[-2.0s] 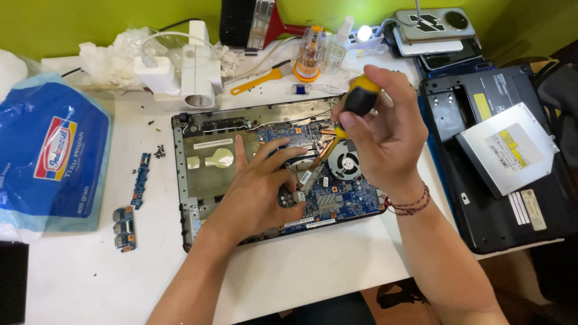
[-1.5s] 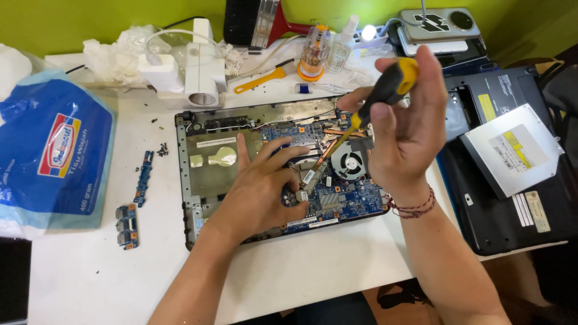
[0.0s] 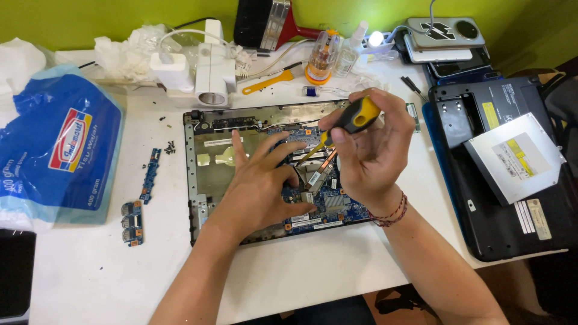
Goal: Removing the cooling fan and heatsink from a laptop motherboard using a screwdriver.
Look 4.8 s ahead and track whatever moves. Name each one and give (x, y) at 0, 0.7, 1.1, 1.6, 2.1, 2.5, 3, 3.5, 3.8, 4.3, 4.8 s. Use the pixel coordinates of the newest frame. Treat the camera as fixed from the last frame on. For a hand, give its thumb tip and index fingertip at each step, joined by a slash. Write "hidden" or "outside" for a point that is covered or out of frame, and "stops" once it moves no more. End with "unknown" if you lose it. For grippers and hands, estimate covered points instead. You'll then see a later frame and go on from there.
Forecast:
yellow and black screwdriver: (343, 126) (322, 118) (315, 108) (313, 115) (311, 115) (325, 97) (478, 81) (376, 123) (367, 126) (378, 114) (367, 125)
right hand: (339, 130)/(371, 99) (338, 107)/(325, 88) (318, 98)/(312, 74) (322, 105)/(308, 85) (317, 113)/(315, 81) (324, 96)/(339, 49) (487, 72)/(533, 24) (364, 129)/(369, 112) (360, 132)/(364, 116) (370, 122)/(368, 100) (365, 135)/(361, 115)

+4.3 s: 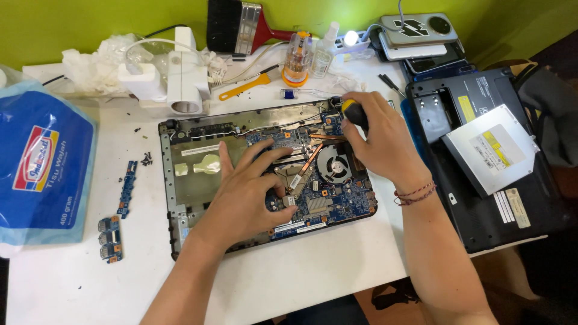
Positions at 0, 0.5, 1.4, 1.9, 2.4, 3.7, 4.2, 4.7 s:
yellow and black screwdriver: (354, 114) (345, 125) (349, 122) (389, 71) (353, 93) (339, 93) (335, 91) (321, 91)
right hand: (347, 122)/(344, 100) (344, 134)/(338, 116) (343, 132)/(341, 114) (370, 79)/(386, 35) (349, 88)/(383, 55) (337, 92)/(356, 61) (364, 73)/(337, 50) (326, 85)/(331, 40)

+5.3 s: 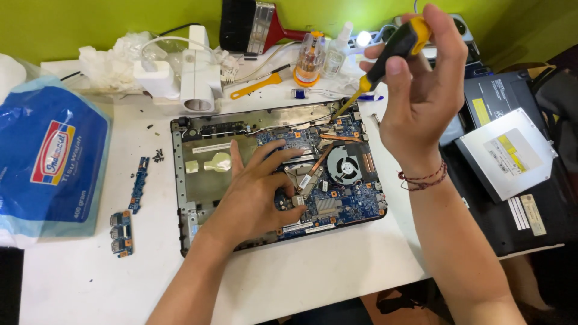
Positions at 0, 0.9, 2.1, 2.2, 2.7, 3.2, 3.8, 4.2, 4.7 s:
yellow and black screwdriver: (381, 68) (373, 73) (375, 68) (378, 71) (396, 70) (363, 93) (355, 98) (350, 95) (392, 74)
right hand: (397, 61)/(427, 18) (371, 68)/(396, 40) (389, 60)/(397, 22) (383, 55)/(395, 32) (415, 63)/(433, 26) (376, 85)/(385, 56) (356, 95)/(371, 74) (366, 92)/(370, 58) (415, 66)/(430, 39)

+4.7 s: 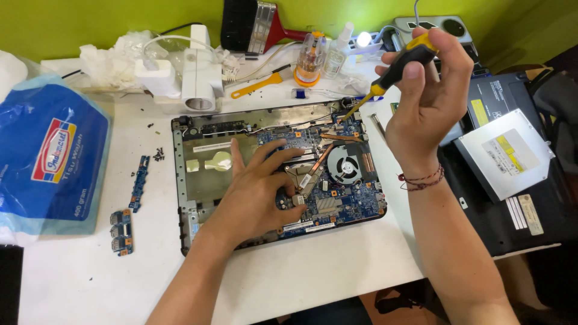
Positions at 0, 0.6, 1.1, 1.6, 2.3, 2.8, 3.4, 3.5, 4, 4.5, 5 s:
yellow and black screwdriver: (393, 74) (383, 76) (382, 75) (381, 70) (379, 68) (425, 72) (405, 118) (407, 120) (395, 128) stops
right hand: (416, 66)/(431, 39) (404, 71)/(415, 45) (392, 61)/(410, 46) (411, 57)/(406, 29) (394, 64)/(410, 22) (412, 69)/(444, 22) (396, 125)/(405, 94) (399, 128)/(406, 99) (361, 183)/(361, 179) (359, 189)/(362, 189) (356, 186)/(363, 187)

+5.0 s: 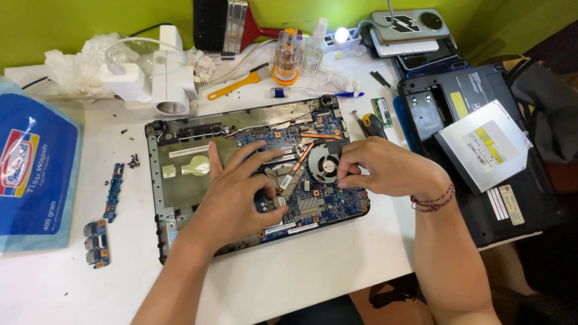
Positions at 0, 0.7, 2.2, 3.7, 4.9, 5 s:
yellow and black screwdriver: (374, 126) (374, 126) hidden (376, 138) (356, 113) (357, 112)
right hand: (338, 185)/(346, 185) (336, 175)/(342, 168) (337, 128)/(338, 134) (362, 135)/(386, 121) (365, 112)/(400, 93) (363, 111)/(399, 93)

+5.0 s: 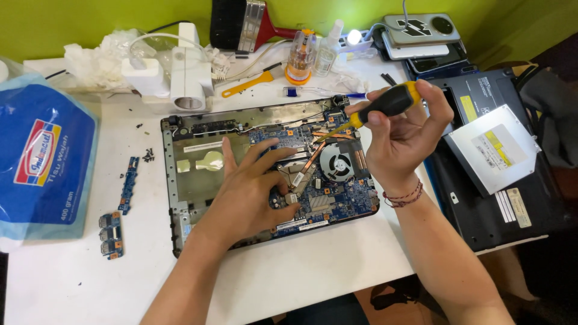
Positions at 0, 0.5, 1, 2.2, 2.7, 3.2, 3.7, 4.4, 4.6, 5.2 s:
yellow and black screwdriver: (375, 110) (358, 106) (362, 107) (380, 108) hidden hidden hidden hidden hidden hidden
right hand: (379, 109)/(417, 92) (352, 121)/(392, 78) (361, 111)/(396, 76) (379, 115)/(383, 93) (340, 135)/(346, 133) (344, 129)/(351, 137) stops

